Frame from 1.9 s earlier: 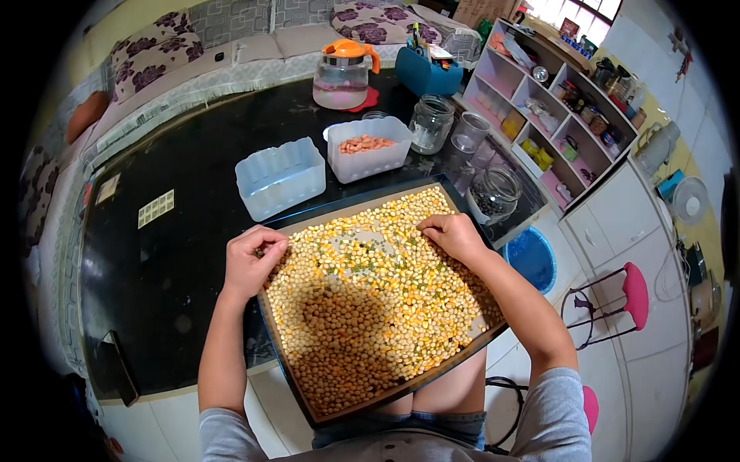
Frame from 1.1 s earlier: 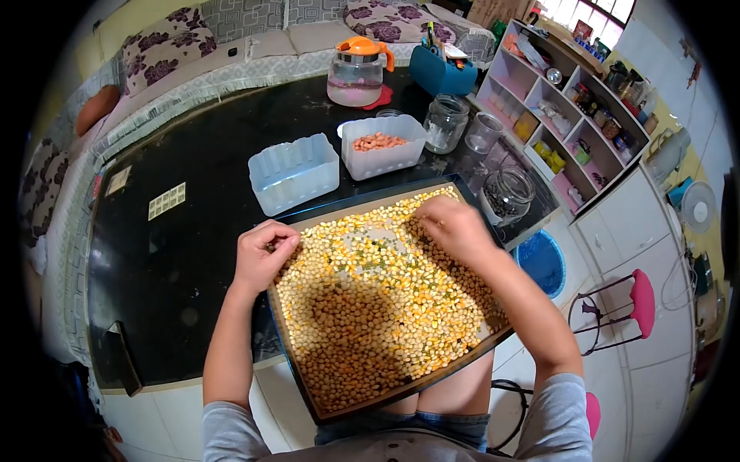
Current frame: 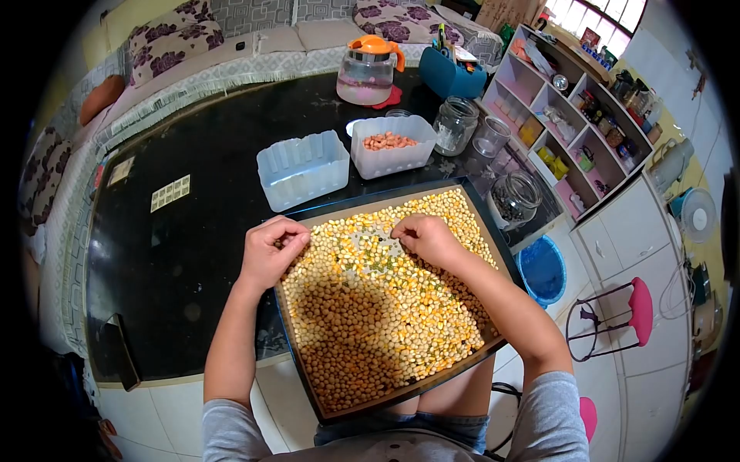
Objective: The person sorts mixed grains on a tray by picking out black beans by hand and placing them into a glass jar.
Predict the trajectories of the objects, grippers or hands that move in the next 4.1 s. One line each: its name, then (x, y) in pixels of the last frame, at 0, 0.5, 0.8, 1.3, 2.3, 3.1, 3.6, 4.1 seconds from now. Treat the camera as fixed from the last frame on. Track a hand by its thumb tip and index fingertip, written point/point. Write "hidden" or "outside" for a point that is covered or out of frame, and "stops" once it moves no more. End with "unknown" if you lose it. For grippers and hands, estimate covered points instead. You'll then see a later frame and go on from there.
right hand: (400, 237)/(396, 234) (388, 236)/(386, 230) (384, 235)/(387, 234) (408, 216)/(402, 211) (474, 203)/(475, 189) (388, 272)/(392, 227) (369, 271)/(366, 260) (351, 277)/(354, 270)

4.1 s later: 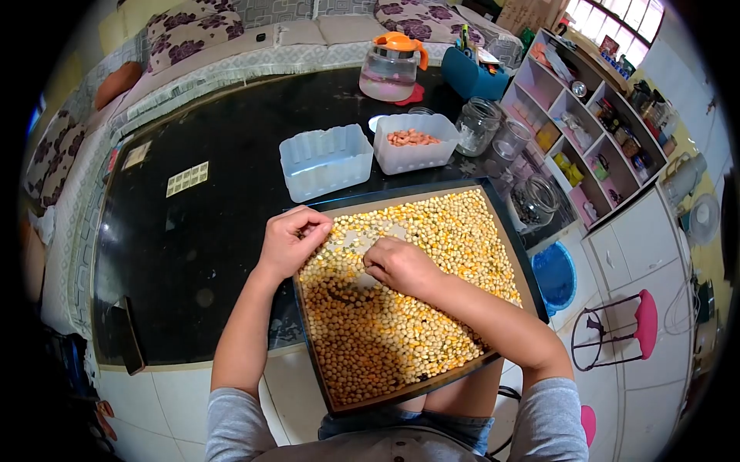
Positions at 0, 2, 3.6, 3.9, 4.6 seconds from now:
right hand: (370, 271)/(373, 264) (421, 238)/(421, 237) (423, 251)/(422, 246) (418, 269)/(414, 263) (454, 238)/(454, 236)

